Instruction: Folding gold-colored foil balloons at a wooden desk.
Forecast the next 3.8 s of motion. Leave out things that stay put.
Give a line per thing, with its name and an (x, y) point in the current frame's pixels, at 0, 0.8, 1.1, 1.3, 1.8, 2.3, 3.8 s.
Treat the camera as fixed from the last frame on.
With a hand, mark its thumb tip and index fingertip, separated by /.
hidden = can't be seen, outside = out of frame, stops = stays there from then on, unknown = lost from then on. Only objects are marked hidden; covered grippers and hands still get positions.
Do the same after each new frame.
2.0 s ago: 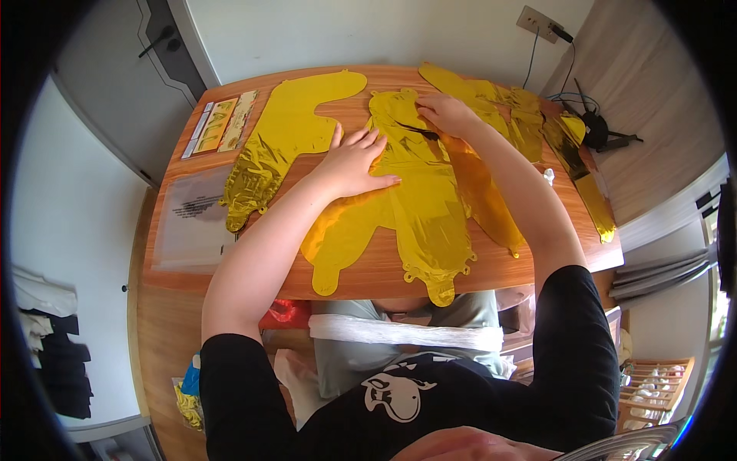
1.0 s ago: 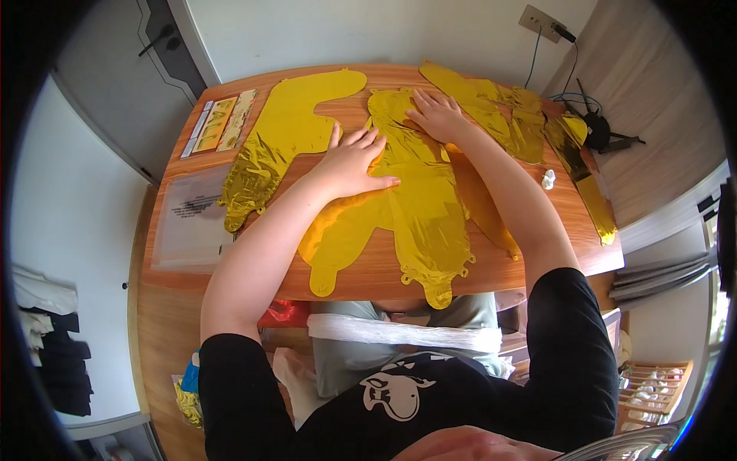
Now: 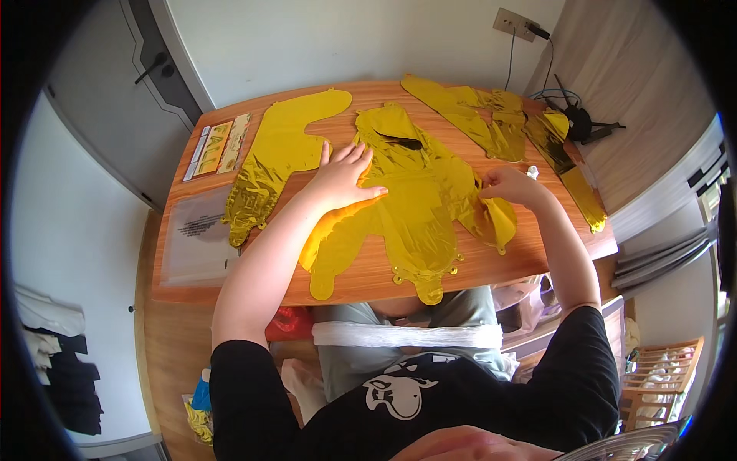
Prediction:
gold foil letter balloon: (408, 196) (407, 196) (407, 198) (406, 197) (405, 199) (401, 198) (392, 194)
right hand: (483, 196)/(489, 189) (435, 164)/(434, 150) (425, 178)/(417, 157) (423, 177)/(418, 150) (417, 171)/(417, 143) (407, 170)/(414, 144) (390, 178)/(408, 137)

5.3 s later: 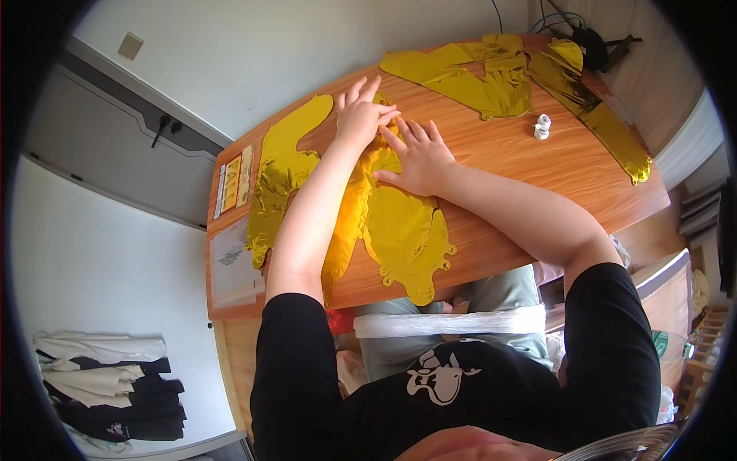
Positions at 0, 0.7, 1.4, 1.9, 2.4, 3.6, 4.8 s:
left hand: (399, 114)/(396, 108) (422, 201)/(423, 192) (416, 240)/(421, 219) (363, 241)/(369, 226) (362, 230)/(378, 215) (406, 237)/(404, 207) (401, 237)/(380, 185)

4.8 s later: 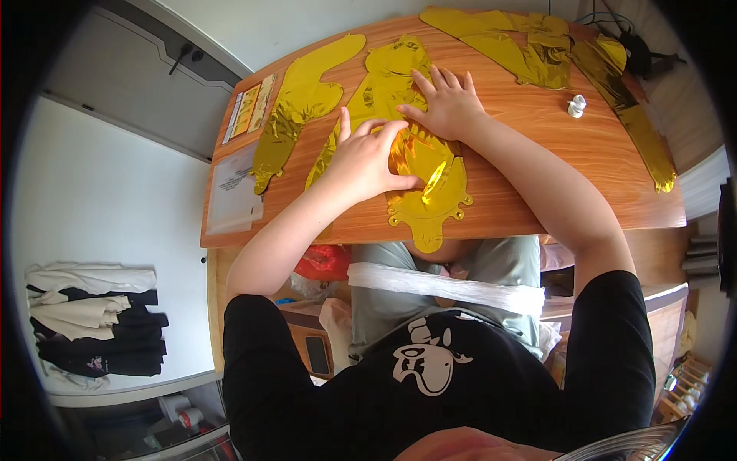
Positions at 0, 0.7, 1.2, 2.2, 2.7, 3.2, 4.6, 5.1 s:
left hand: (413, 183)/(400, 125) (422, 213)/(416, 122) (418, 215)/(399, 112) (355, 184)/(340, 147) (314, 215)/(303, 196) (301, 183)/(301, 181) (391, 125)/(399, 111) (386, 128)/(380, 90)

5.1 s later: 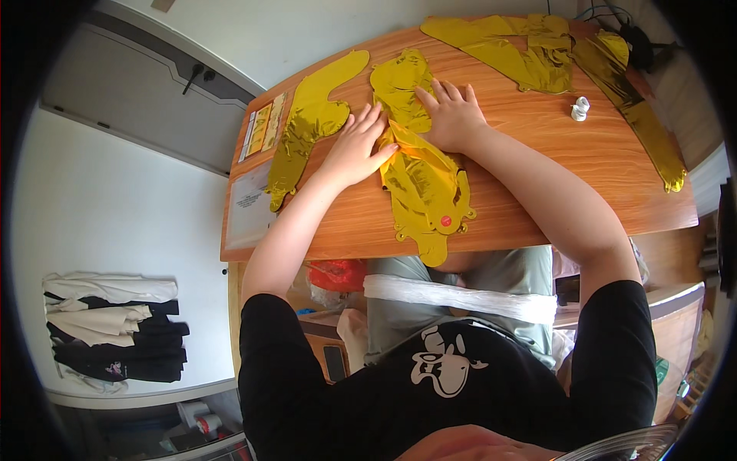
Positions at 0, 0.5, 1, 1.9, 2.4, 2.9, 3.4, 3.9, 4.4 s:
gold foil letter balloon: (417, 152) (419, 153) (425, 150) (433, 155) (426, 157) stops
left hand: (394, 144)/(387, 106) (407, 147)/(390, 107) (412, 143)/(396, 106) (424, 144)/(416, 107) (420, 144)/(417, 105) (404, 118)/(398, 92) (385, 132)/(377, 99) (386, 134)/(381, 99) (388, 135)/(378, 91)
right hand: (414, 136)/(422, 86) (404, 133)/(430, 89) (433, 110)/(426, 92) (432, 106)/(426, 85) (414, 187)/(394, 179) (417, 197)/(394, 186) (415, 198)/(394, 187) (412, 197)/(391, 187) (412, 204)/(402, 192)

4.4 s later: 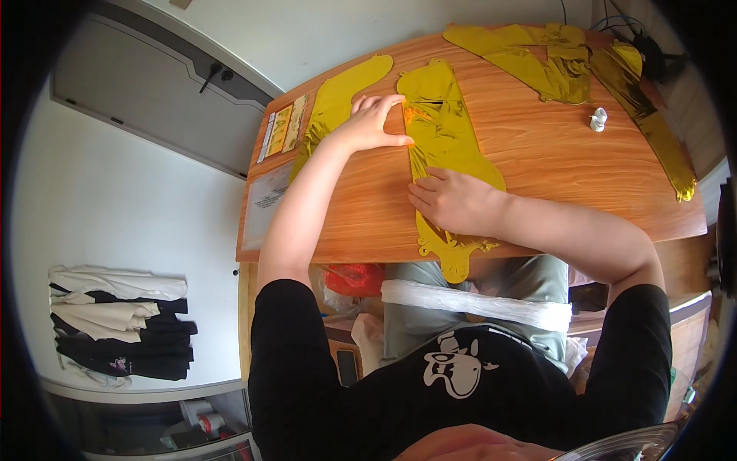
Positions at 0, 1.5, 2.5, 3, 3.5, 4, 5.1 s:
left hand: (410, 141)/(400, 97) (458, 184)/(452, 129) (461, 173)/(452, 121) (455, 161)/(454, 122) (462, 181)/(453, 124) stops
right hand: (435, 210)/(425, 198) (460, 139)/(464, 126) (479, 193)/(459, 188) (470, 199)/(465, 188) (473, 183)/(466, 173) (483, 209)/(459, 147) (513, 183)/(490, 172)

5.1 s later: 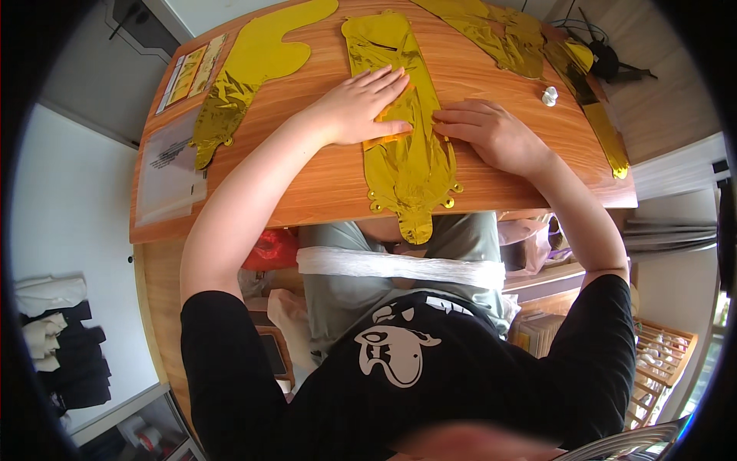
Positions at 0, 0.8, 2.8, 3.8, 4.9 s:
gold foil letter balloon: (403, 120) (408, 152) (417, 176) stops
left hand: (407, 132)/(403, 74) (404, 172)/(410, 112) (394, 223)/(419, 202) stops
right hand: (466, 138)/(444, 124) (465, 208)/(440, 171) (470, 220)/(458, 207) (473, 224)/(458, 208) (452, 236)/(436, 225)

